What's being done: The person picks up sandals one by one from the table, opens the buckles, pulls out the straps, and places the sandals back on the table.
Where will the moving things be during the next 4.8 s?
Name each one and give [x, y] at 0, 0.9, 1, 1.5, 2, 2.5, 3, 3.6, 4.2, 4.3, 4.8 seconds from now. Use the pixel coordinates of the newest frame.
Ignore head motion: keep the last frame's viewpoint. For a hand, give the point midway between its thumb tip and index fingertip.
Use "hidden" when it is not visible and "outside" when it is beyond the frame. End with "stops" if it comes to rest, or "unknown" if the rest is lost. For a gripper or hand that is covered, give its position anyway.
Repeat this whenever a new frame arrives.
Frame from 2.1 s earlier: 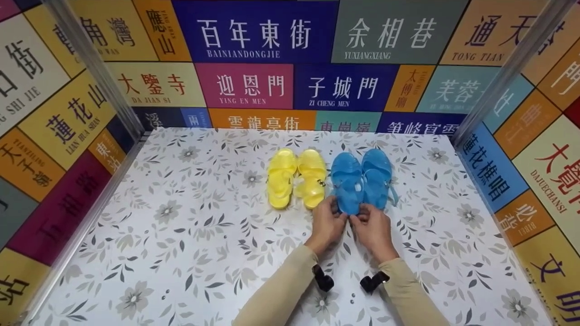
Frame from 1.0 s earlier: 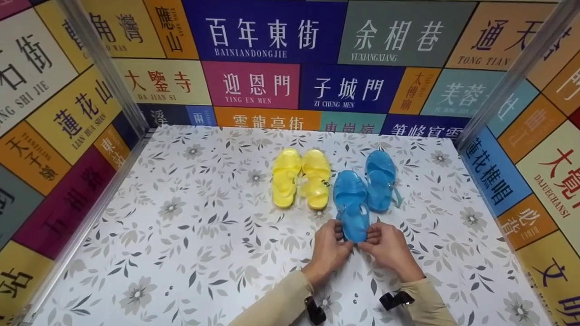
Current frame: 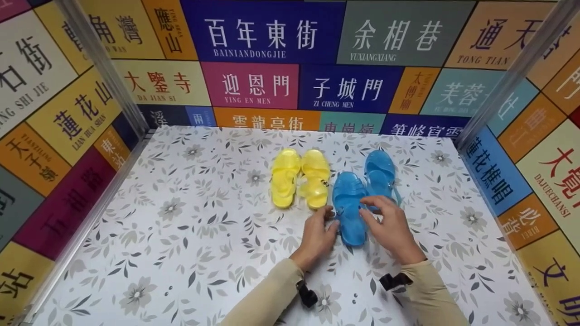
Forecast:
right hand: [365, 202] [347, 208] stops

